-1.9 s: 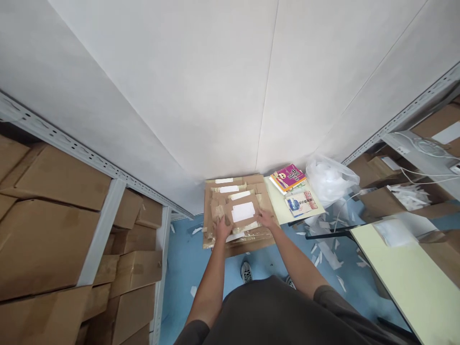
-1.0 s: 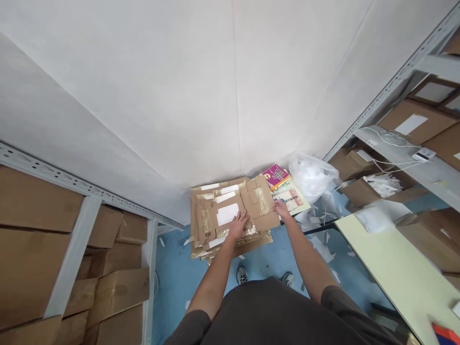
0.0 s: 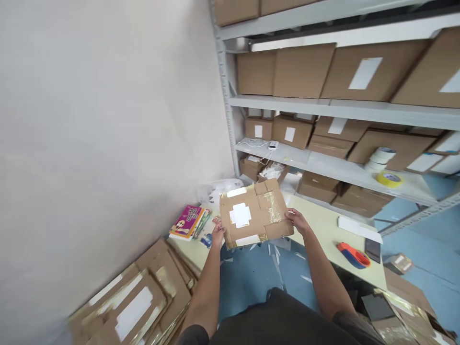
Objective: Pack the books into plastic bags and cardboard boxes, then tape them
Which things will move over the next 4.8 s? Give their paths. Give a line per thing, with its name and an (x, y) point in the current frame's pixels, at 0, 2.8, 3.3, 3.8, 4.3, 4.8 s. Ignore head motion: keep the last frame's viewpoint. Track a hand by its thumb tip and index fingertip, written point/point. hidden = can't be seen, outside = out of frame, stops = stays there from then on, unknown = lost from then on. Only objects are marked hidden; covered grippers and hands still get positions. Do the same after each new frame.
small brown cardboard box: (255, 213) (307, 204) (308, 205) (310, 208) (312, 213) (312, 215)
right hand: (285, 213)/(285, 212) (336, 209)/(337, 206) (327, 204)/(332, 203) (334, 197)/(335, 203) (334, 207)/(333, 210) (337, 209)/(335, 211)

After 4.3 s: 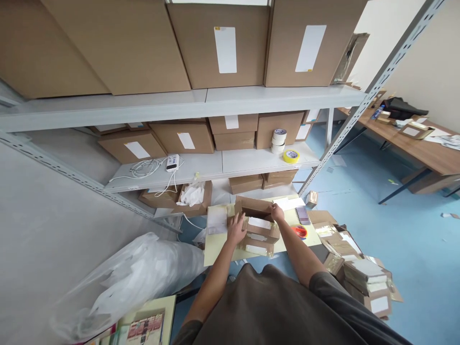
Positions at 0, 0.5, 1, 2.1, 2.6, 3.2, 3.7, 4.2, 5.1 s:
orange and blue tape dispenser: (300, 231) (300, 231) (300, 231) (300, 231) (300, 231) (300, 231) (300, 231) (293, 228) (262, 220)
left hand: (246, 230)/(244, 213) (246, 230)/(247, 225) (239, 233)/(242, 230) (240, 225)/(236, 222) (240, 225)/(235, 219) (240, 223)/(234, 217) (242, 222)/(235, 217) stops
right hand: (270, 206)/(270, 208) (272, 206)/(272, 207) (272, 204)/(272, 206) (268, 212)/(269, 211) (268, 219)/(273, 214) (269, 219)/(272, 218) (285, 217)/(288, 208) (296, 231)/(296, 230) (265, 224)/(264, 220)

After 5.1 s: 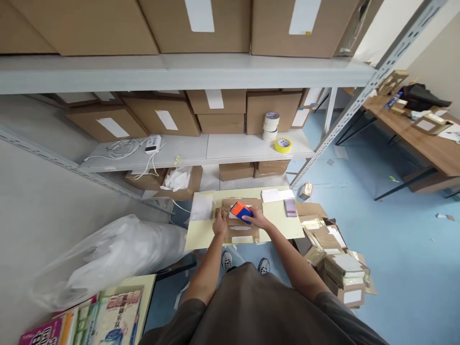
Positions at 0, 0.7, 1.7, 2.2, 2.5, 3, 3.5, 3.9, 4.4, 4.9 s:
small brown cardboard box: (240, 225) (237, 224) (237, 224) (237, 224) (239, 222) (241, 219) (243, 218) (245, 217) stops
orange and blue tape dispenser: (242, 212) (239, 215) (260, 209) (259, 207) (259, 209) (261, 210) (276, 211) (289, 209) (273, 217) (283, 225)
left hand: (225, 212)/(220, 209) (225, 201)/(231, 207) (208, 204)/(210, 210) (216, 207)/(216, 213) unknown
right hand: (243, 217)/(244, 212) (237, 220)/(239, 214) (256, 209)/(263, 210) (254, 208)/(262, 209) (254, 209)/(262, 210) (256, 210)/(263, 210) (272, 211)/(280, 210) (287, 211)/(294, 208) (273, 215)/(276, 217) (264, 208)/(263, 210)

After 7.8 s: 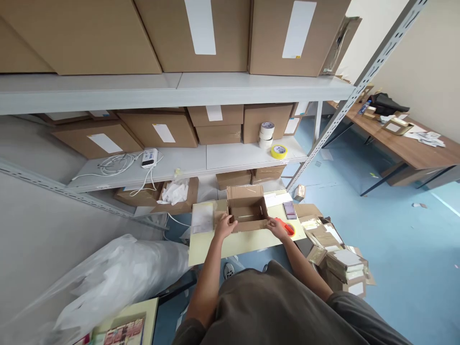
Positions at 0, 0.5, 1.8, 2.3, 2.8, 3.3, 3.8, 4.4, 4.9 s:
book in white plastic bag: (203, 218) (203, 218) (203, 218) (203, 216) (194, 225) (200, 209) (267, 200) (247, 212) (247, 212)
left hand: (237, 222)/(233, 217) (237, 231)/(236, 224) (210, 225)/(209, 218) unknown
right hand: (263, 224)/(265, 224) (261, 232)/(261, 216) (215, 221)/(219, 209) (202, 227)/(210, 218) unknown

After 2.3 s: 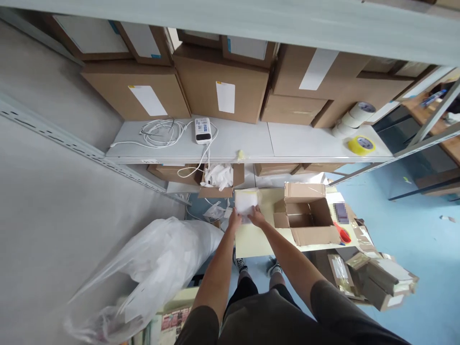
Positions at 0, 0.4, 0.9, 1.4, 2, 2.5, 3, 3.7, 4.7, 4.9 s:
small brown cardboard box: (307, 215) (307, 215) (307, 215) (307, 215) (311, 214) (310, 211) (308, 212) (300, 207) (293, 210) (291, 210)
book in white plastic bag: (246, 204) (246, 216) (276, 207) (363, 210) (349, 223) (349, 223) (349, 223) (349, 223) hidden hidden

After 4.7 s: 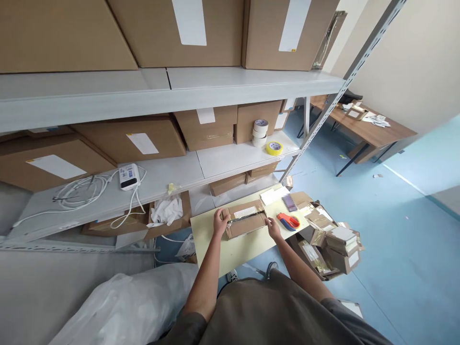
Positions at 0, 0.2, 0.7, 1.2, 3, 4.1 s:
small brown cardboard box: (244, 218) (244, 219) (244, 218) (251, 218) (261, 226) (255, 219)
orange and blue tape dispenser: (288, 221) (288, 221) (288, 221) (288, 217) (261, 216) (273, 210)
left hand: (228, 214)/(225, 210) (228, 218)/(224, 215) (229, 217)/(225, 218) (238, 218)/(233, 219) (243, 212)/(246, 214) (236, 223)/(238, 225)
right hand: (266, 218)/(267, 218) (266, 217)/(266, 215) (290, 212)/(289, 202) (287, 222)/(287, 221) (260, 219)/(262, 216) (273, 213)/(277, 211)

